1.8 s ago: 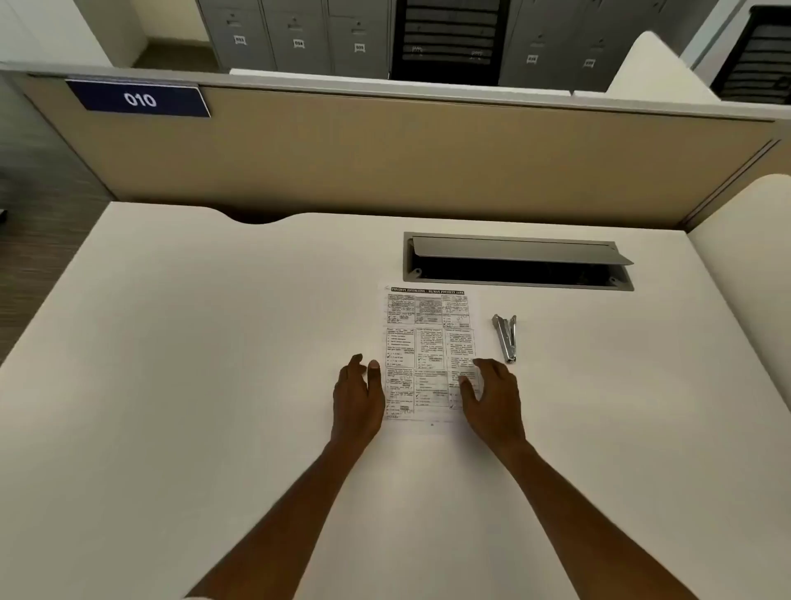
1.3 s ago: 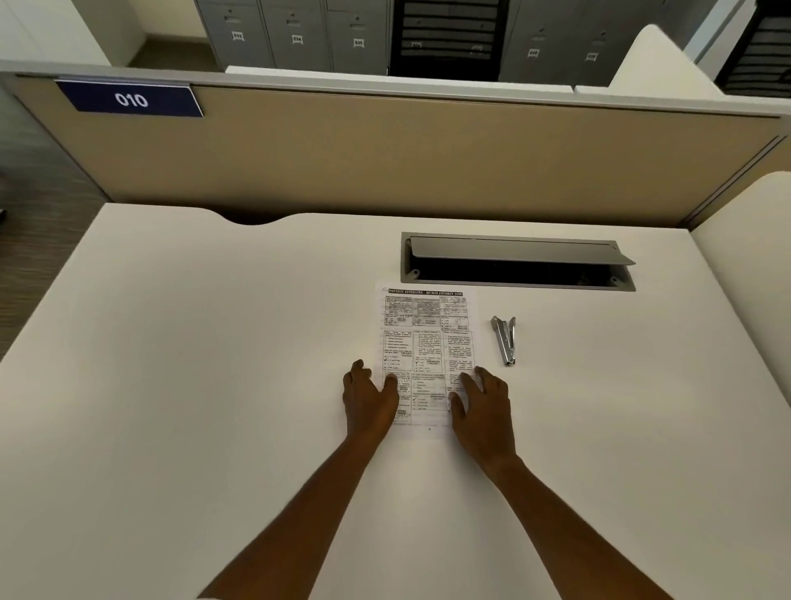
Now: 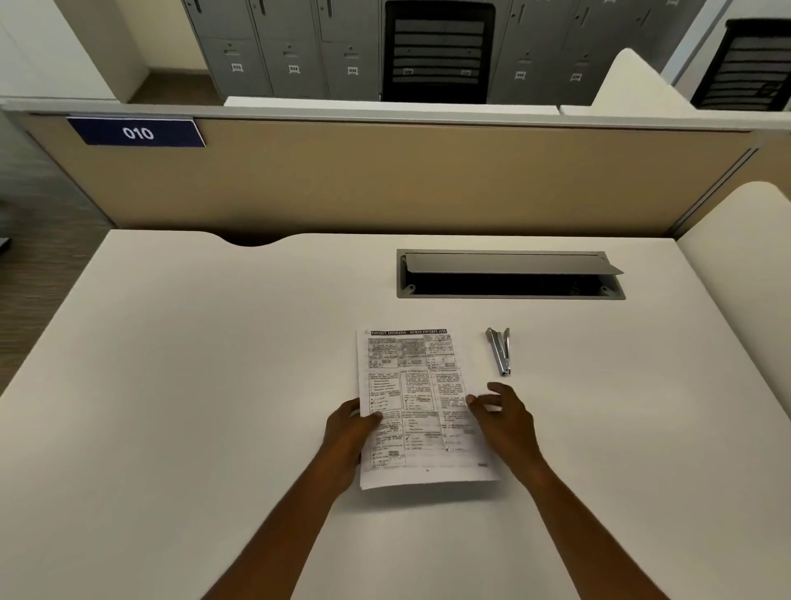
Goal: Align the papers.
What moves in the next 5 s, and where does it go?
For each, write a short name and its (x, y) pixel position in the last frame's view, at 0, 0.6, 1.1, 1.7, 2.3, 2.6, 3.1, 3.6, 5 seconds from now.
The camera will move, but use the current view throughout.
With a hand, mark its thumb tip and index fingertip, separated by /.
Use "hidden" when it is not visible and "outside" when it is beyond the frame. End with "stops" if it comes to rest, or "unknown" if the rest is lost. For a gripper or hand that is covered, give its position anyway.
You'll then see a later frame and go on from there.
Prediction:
stack of printed papers: (418, 403) (414, 455) (408, 460) (405, 458) (408, 458) (404, 457) (339, 420) (428, 410) (411, 443)
left hand: (382, 420)/(376, 403) (370, 459)/(365, 446) (367, 459)/(365, 443) (363, 452)/(362, 434) (362, 458)/(359, 428) (357, 451)/(357, 426) (332, 408)/(339, 391) (463, 494)/(449, 435) (335, 416)/(336, 404)
right hand: (468, 398)/(486, 385) (455, 436)/(460, 421) (450, 446)/(452, 434) (452, 444)/(452, 433) (461, 437)/(457, 433) (459, 438)/(458, 430) (433, 430)/(437, 416) (442, 409)/(439, 386) (474, 394)/(468, 380)

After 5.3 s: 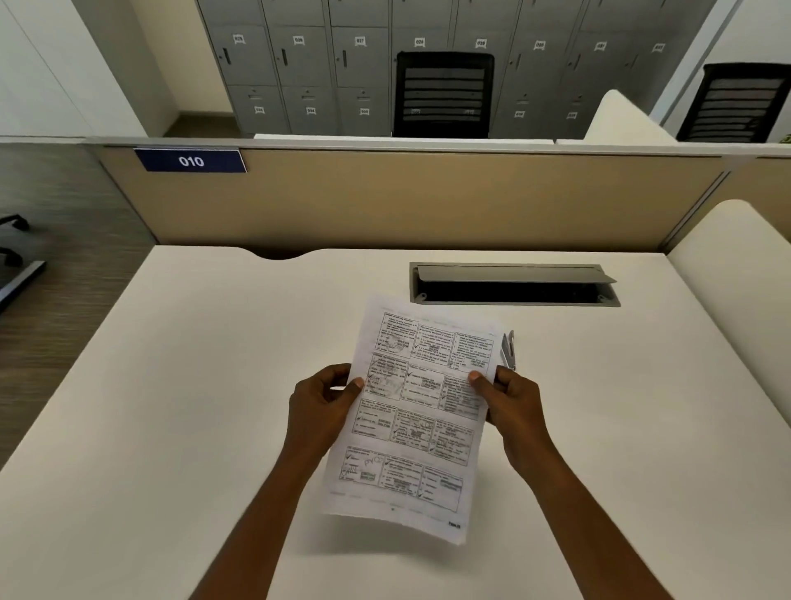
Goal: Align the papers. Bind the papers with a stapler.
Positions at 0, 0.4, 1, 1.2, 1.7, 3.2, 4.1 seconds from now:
stack of printed papers: (417, 413) (399, 447) (390, 455) (386, 458) (364, 453) stops
small metal stapler: (509, 350) (509, 350) (509, 350) (509, 350) (509, 350) (508, 341) (499, 398)
left hand: (359, 379)/(356, 368) (361, 399)/(359, 390) (446, 490)/(424, 428) (430, 488)/(418, 434) (427, 461)/(419, 430) (446, 440)/(436, 401) (444, 439)/(433, 400)
right hand: (472, 375)/(466, 364) (455, 421)/(452, 427) (456, 434)/(455, 436) (473, 425)/(478, 419) (469, 441)/(465, 443) (506, 360)/(511, 363) (509, 412)/(498, 394)

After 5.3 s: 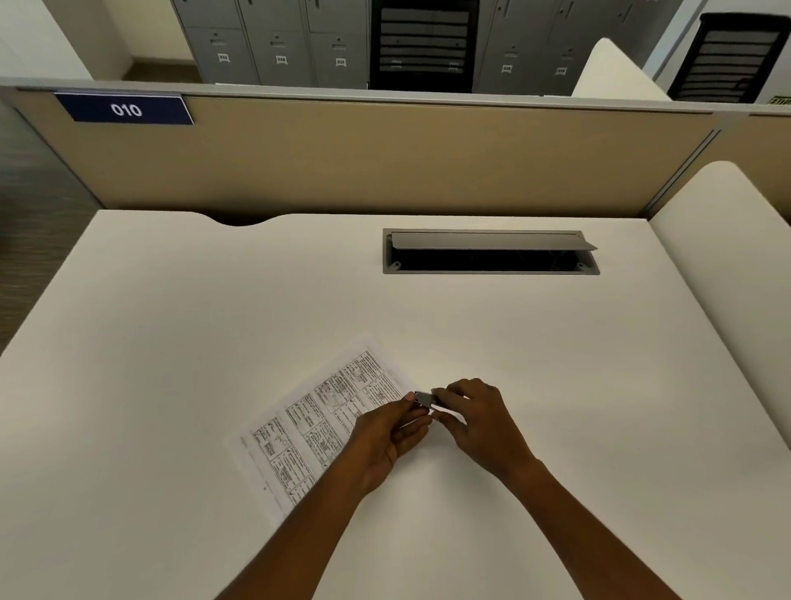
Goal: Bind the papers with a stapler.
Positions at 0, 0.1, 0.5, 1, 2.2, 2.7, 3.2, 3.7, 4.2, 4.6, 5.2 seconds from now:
small metal stapler: (433, 402) (433, 407) (435, 416) (461, 409) (443, 405) (440, 408) (439, 411) (442, 410) (439, 407) (440, 406) (445, 409)
left hand: (415, 399)/(423, 402) (413, 406)/(421, 406) (407, 413)/(414, 410) (416, 409)/(417, 389) (426, 418)/(421, 392) stops
right hand: (438, 413)/(435, 394) (435, 419)/(432, 398) (426, 423)/(422, 414) (470, 412)/(462, 416) (451, 406)/(439, 402) (452, 408)/(441, 408) (450, 418)/(438, 409) (454, 411)/(438, 402) (443, 407)/(434, 401) (437, 408)/(432, 407) (445, 409)/(437, 398)

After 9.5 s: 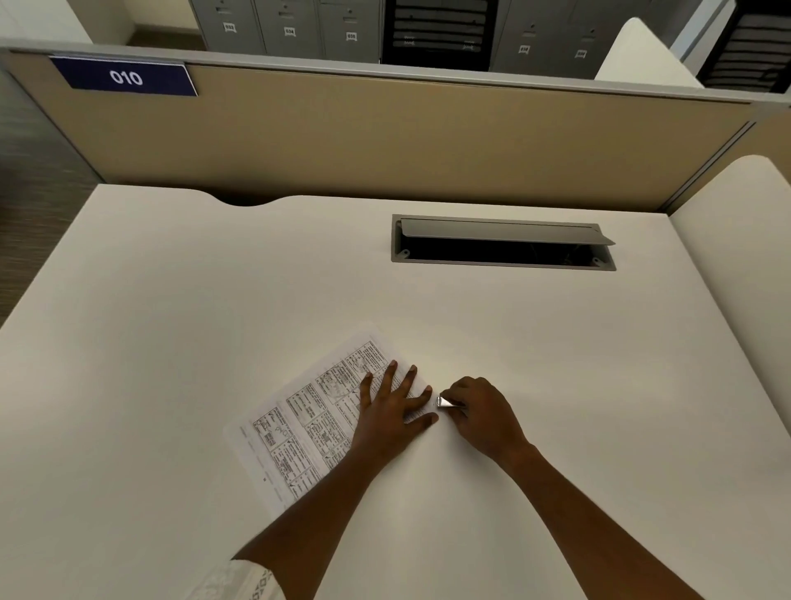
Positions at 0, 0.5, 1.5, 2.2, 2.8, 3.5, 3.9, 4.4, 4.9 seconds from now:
left hand: (435, 412)/(429, 386) (431, 392)/(425, 399) (429, 400)/(423, 374) (429, 409)/(430, 387) stops

